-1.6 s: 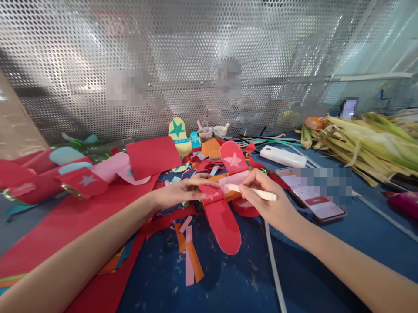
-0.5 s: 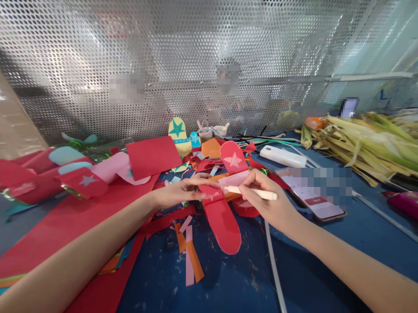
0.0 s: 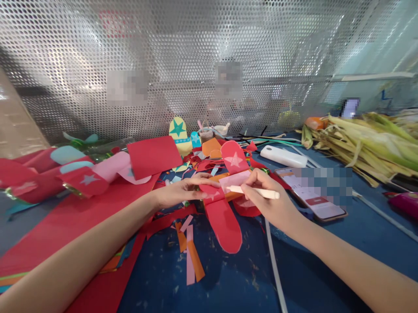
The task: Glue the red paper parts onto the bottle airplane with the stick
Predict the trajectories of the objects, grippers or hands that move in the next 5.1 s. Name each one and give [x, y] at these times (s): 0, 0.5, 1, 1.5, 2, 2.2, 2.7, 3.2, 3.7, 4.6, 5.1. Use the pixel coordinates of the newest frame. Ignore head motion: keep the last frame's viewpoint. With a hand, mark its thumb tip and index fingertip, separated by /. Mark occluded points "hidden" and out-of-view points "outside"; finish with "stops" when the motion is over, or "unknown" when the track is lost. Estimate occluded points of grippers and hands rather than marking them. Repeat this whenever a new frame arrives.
white pen-like stick: [253, 191] [254, 192] [253, 191] [253, 192] [274, 179] [289, 170] [259, 188] stops
right hand: [241, 185]/[251, 191] [242, 186]/[252, 192] [243, 187]/[251, 191] [241, 186]/[250, 193] [268, 165]/[266, 178] [286, 156]/[282, 167] [245, 181]/[257, 186] stops

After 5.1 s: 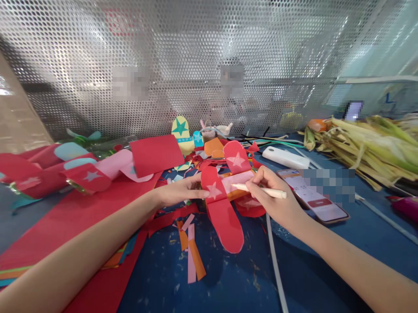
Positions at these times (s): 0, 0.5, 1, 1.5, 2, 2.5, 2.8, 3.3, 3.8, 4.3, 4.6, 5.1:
right hand: [246, 183]/[258, 189] [247, 183]/[259, 189] [247, 183]/[259, 189] [250, 182]/[262, 189] [253, 179]/[265, 187] stops

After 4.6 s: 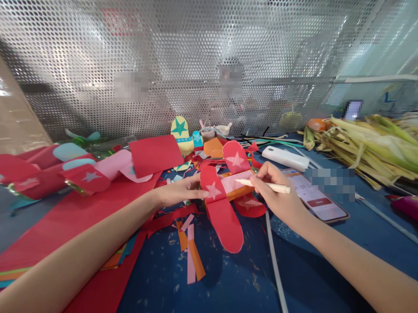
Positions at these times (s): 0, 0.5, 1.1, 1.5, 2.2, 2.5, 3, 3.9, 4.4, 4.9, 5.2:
white pen-like stick: [263, 185] [263, 186] [261, 186] [260, 186] [260, 187] [260, 188] [259, 189] [259, 188] [272, 173] [259, 192] [258, 190]
right hand: [251, 177]/[261, 184] [250, 177]/[262, 184] [248, 178]/[261, 185] [248, 178]/[261, 186] [247, 181]/[260, 187] [246, 181]/[259, 187] [245, 181]/[258, 187] [246, 180]/[258, 187] [265, 161]/[264, 169] [245, 185]/[253, 190] [244, 185]/[255, 189]

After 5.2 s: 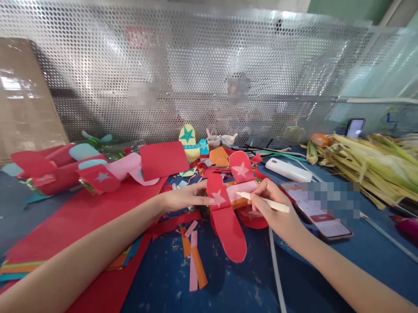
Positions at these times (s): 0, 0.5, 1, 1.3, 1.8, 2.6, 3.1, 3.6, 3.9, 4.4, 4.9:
right hand: [250, 194]/[260, 200] [250, 195]/[260, 200] [251, 195]/[260, 201] [251, 194]/[260, 200] [248, 194]/[260, 199] [253, 194]/[263, 200] [254, 194]/[263, 200] [256, 191]/[264, 198] [257, 190]/[265, 197] [255, 190]/[264, 198] [252, 192]/[256, 198]

